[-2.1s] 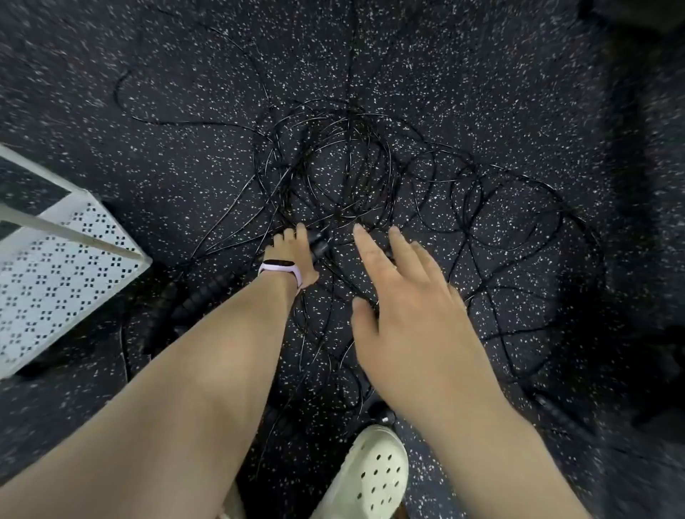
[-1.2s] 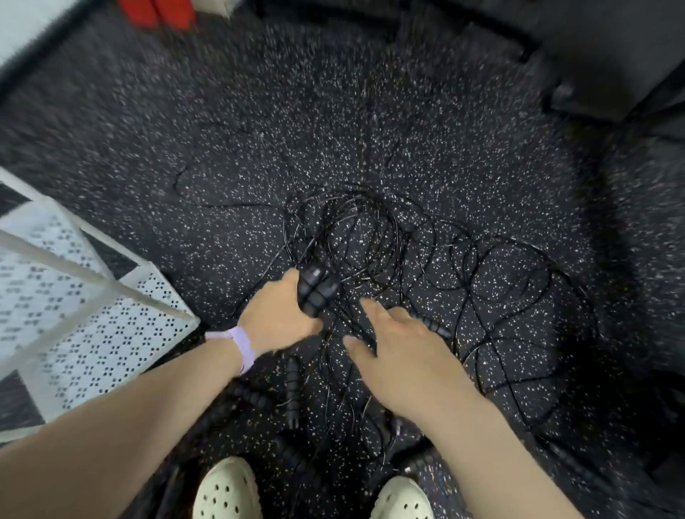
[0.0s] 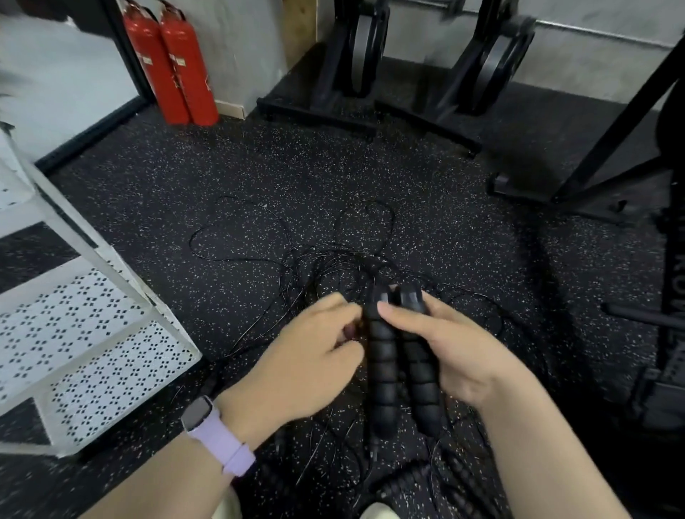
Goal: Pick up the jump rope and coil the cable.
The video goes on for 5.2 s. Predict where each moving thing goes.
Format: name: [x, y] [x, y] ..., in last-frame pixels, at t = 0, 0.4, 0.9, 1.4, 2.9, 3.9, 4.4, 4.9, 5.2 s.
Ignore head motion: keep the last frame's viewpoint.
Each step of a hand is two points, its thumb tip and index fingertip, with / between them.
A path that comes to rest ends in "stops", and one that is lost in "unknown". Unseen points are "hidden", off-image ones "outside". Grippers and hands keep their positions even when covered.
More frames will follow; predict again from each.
black jump rope with foam handles: [402, 364] [465, 378] [487, 317] [475, 321] [390, 375] [352, 345] [359, 343] [398, 304] [405, 294]
left hand: [358, 341]/[365, 342] [377, 344]/[379, 340] [255, 252]/[258, 254] [234, 216]/[217, 252] [339, 261]/[367, 282] [305, 234]/[299, 273] [307, 234]/[308, 266] [298, 237]/[315, 253] [346, 280]/[346, 290]
right hand: [372, 312]/[368, 306] [429, 341]/[406, 319] [477, 264]/[474, 259] [455, 270]/[460, 265] [348, 334]/[355, 327] [344, 314]/[295, 339] [355, 301]/[305, 330] [399, 287]/[335, 286] [407, 272]/[362, 282]

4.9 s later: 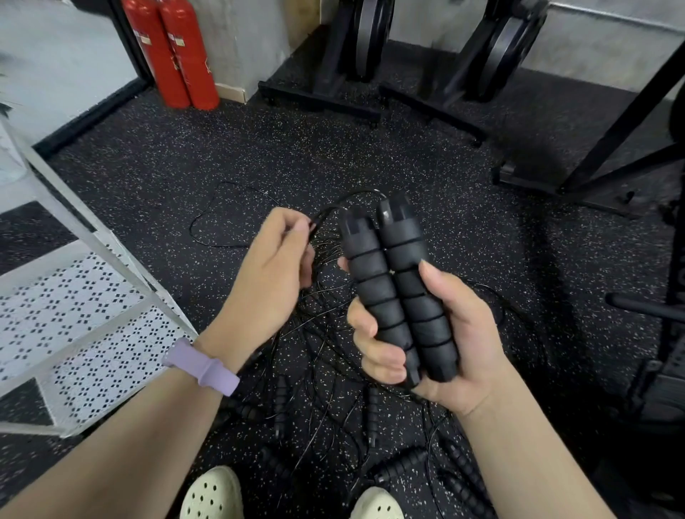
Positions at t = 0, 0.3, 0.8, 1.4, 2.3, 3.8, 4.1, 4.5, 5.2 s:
black jump rope with foam handles: [399, 290] [407, 279] [410, 279] [431, 292] [356, 338] [405, 293] [414, 294] [429, 287] [473, 274]
left hand: [298, 220]/[315, 237] [346, 265]/[346, 275] [365, 285]/[357, 309] [318, 246]/[280, 285] [353, 265]/[341, 311] [364, 291]/[345, 303] [376, 294]/[371, 306] [382, 292]/[380, 315] [335, 284]/[294, 308]
right hand: [401, 271]/[335, 271] [409, 256]/[363, 266] [409, 249]/[364, 251] [405, 264]/[402, 281] [355, 393]/[335, 364] [374, 282]/[380, 297] [386, 277]/[386, 295] [418, 268]/[387, 268] [442, 259]/[443, 262]

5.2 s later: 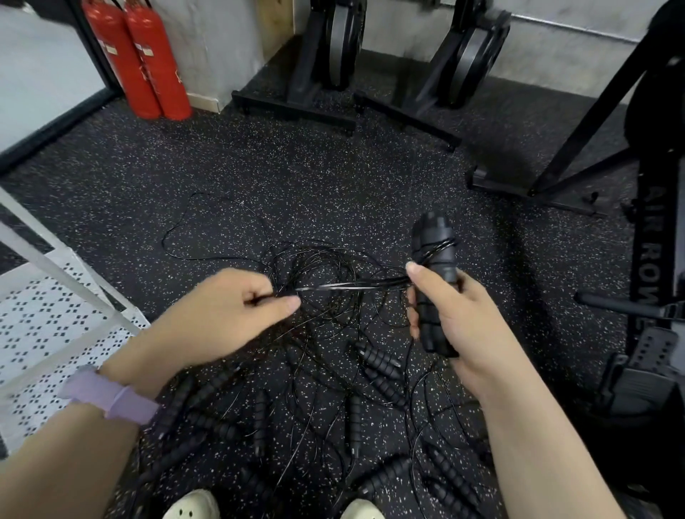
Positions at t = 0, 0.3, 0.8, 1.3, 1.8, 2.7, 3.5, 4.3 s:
black jump rope with foam handles: [436, 282] [364, 321] [318, 379] [363, 307] [443, 266] [311, 393] [361, 284] [367, 312]
left hand: [298, 298]/[257, 325] [295, 272]/[281, 300] [343, 304]/[309, 340] [320, 284]/[322, 313] [302, 263]/[292, 318] [331, 296]/[284, 326] [316, 260]/[325, 293] [328, 288]/[299, 303]
right hand: [405, 268]/[408, 271] [347, 350]/[361, 337] [329, 443]/[299, 394] [340, 327]/[332, 299] [422, 250]/[416, 250] [316, 444]/[296, 374] [370, 326]/[333, 273] [371, 343]/[360, 283]

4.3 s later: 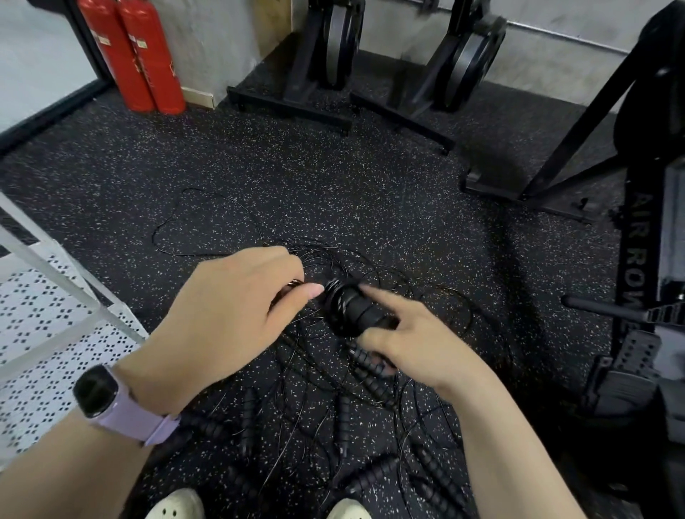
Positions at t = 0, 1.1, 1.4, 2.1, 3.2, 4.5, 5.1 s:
black jump rope with foam handles: [356, 309] [337, 293] [390, 258] [337, 333] [363, 274] [308, 399] [337, 377]
left hand: [317, 283]/[288, 299] [309, 294]/[313, 313] [313, 286]/[290, 323] [340, 304]/[313, 317] [325, 288]/[336, 310] [344, 376]/[303, 379] [354, 348]/[333, 363]
right hand: [360, 341]/[351, 281] [352, 326]/[316, 269] [385, 280]/[368, 242] [346, 354]/[318, 298] [369, 288]/[341, 274] [334, 413]/[308, 389] [353, 321]/[354, 320]

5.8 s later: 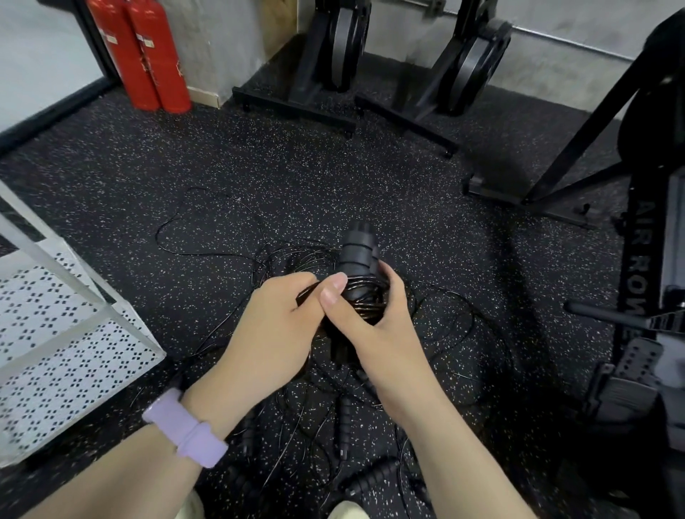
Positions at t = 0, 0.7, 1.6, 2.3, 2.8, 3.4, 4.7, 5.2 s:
black jump rope with foam handles: [358, 287] [364, 295] [370, 298] [349, 283] [362, 289] [374, 290] [336, 303] [348, 293]
left hand: [343, 272]/[299, 313] [310, 254]/[293, 281] [294, 235]/[307, 245] [244, 220]/[257, 242] [366, 366]/[333, 367] [307, 274]/[315, 304] [337, 264]/[315, 301] [316, 259]/[320, 265]
right hand: [320, 292]/[362, 254] [362, 289]/[330, 280] [385, 274]/[311, 270] [319, 310]/[352, 277] [338, 314]/[374, 277] [349, 291]/[354, 279] [285, 338]/[327, 270] [322, 336]/[324, 299]

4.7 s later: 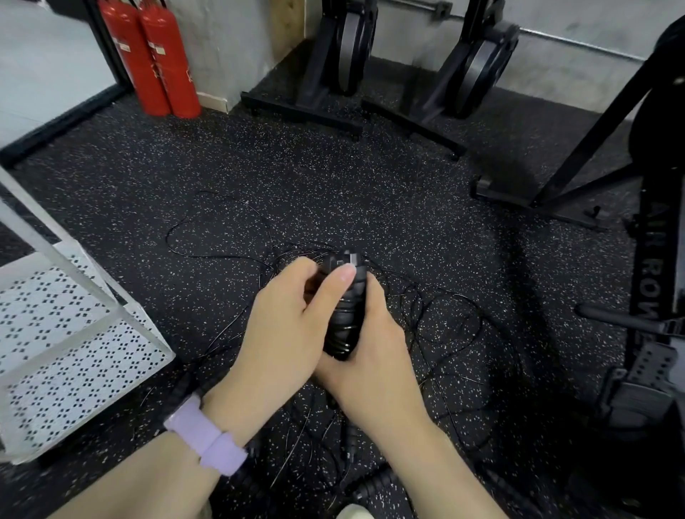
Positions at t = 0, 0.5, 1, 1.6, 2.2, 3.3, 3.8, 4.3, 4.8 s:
black jump rope with foam handles: [345, 305] [356, 295] [348, 299] [357, 292] [353, 293] [228, 300] outside hidden hidden
left hand: [345, 267]/[324, 303] [325, 261]/[328, 267] [312, 257]/[321, 274] [324, 289]/[324, 300] [329, 262]/[339, 260] [222, 247]/[219, 273] outside unknown
right hand: [294, 339]/[335, 273] [330, 338]/[332, 301] [326, 344]/[328, 290] [328, 333]/[361, 238] [320, 337]/[362, 262] [205, 362]/[219, 234] [102, 293]/[159, 154] unknown

